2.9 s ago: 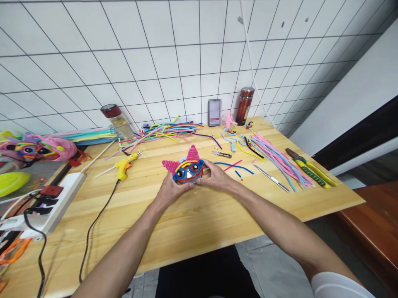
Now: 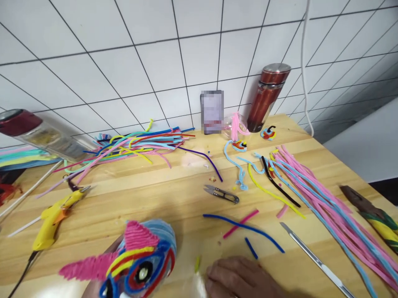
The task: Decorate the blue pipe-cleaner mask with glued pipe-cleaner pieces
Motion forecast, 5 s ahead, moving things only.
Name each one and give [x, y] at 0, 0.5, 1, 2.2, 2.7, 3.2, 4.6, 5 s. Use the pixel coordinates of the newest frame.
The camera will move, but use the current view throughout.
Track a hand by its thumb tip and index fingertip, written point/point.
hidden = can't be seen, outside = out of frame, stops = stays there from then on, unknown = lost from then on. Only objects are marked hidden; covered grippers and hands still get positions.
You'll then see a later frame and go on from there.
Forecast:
blue pipe-cleaner mask with pink ears: hidden hidden [144, 258] hidden [147, 254] hidden [158, 236] [155, 235]

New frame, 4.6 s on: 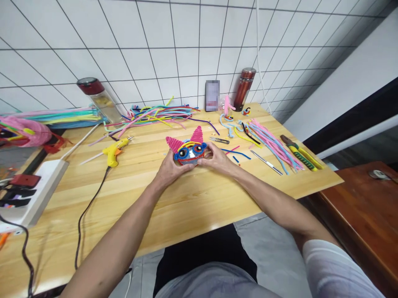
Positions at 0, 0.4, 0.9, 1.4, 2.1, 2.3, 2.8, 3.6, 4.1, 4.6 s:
right hand: [195, 161]/[197, 147] [196, 162]/[198, 143] [217, 138]/[215, 144] [268, 154]/[266, 155] [199, 164]/[200, 151] [198, 166]/[199, 152] [202, 160]/[205, 156] [198, 162]/[199, 151] [198, 163]/[200, 155] [199, 163]/[200, 151]

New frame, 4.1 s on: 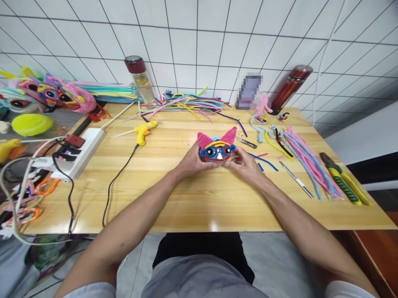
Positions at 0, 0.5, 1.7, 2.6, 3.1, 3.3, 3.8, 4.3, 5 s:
left hand: [220, 165]/[212, 142] [220, 165]/[212, 143] [219, 162]/[210, 143] [217, 163]/[206, 146] stops
right hand: [223, 162]/[225, 154] [223, 162]/[226, 150] [236, 150]/[239, 154] [226, 163]/[228, 145] stops

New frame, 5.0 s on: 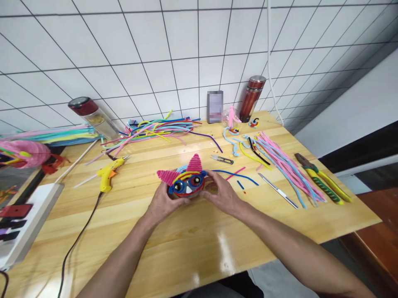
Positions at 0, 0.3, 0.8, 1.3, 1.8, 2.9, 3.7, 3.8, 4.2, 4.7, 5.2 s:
blue pipe-cleaner mask with pink ears: [186, 183] [186, 183] [186, 182] [186, 183] [187, 182] [183, 187] [182, 191] [182, 190] [181, 191] [181, 190] [184, 183]
left hand: [191, 197]/[179, 175] [191, 197]/[180, 174] [191, 198]/[179, 175] [191, 198]/[179, 174] [191, 199]/[180, 175] [188, 197]/[174, 176] [185, 202]/[173, 180] [186, 202]/[173, 180] [184, 203]/[171, 182] [184, 202]/[171, 180] [191, 197]/[180, 173]
right hand: [199, 192]/[200, 172] [199, 192]/[200, 173] [198, 192]/[200, 173] [199, 192]/[200, 173] [198, 192]/[200, 173] [206, 197]/[206, 175] [206, 209]/[201, 184] [206, 209]/[201, 184] [206, 210]/[201, 184] [205, 209]/[200, 183] [205, 202]/[201, 184]

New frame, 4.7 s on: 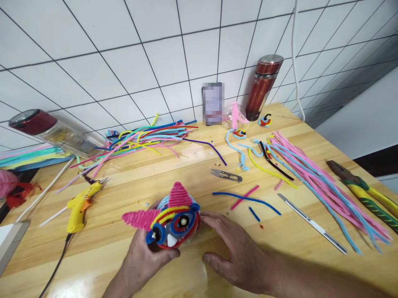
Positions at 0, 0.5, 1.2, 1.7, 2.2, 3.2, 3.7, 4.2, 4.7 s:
blue pipe-cleaner mask with pink ears: [173, 223] [176, 215] [176, 216] [183, 210] [183, 210] [184, 182] [182, 198] [171, 231] [158, 244]
left hand: [177, 243]/[162, 206] [184, 241]/[171, 200] [183, 259]/[172, 209] [96, 264]/[111, 197] outside [176, 166]/[178, 178] [184, 200]/[180, 193] [155, 275]/[166, 205] outside/[160, 217]
right hand: [205, 258]/[197, 217] [205, 245]/[198, 217] [274, 226]/[276, 224] [306, 244]/[308, 267] outside [236, 255]/[234, 244] [211, 231]/[217, 214] [180, 295]/[185, 226] outside/[171, 234]

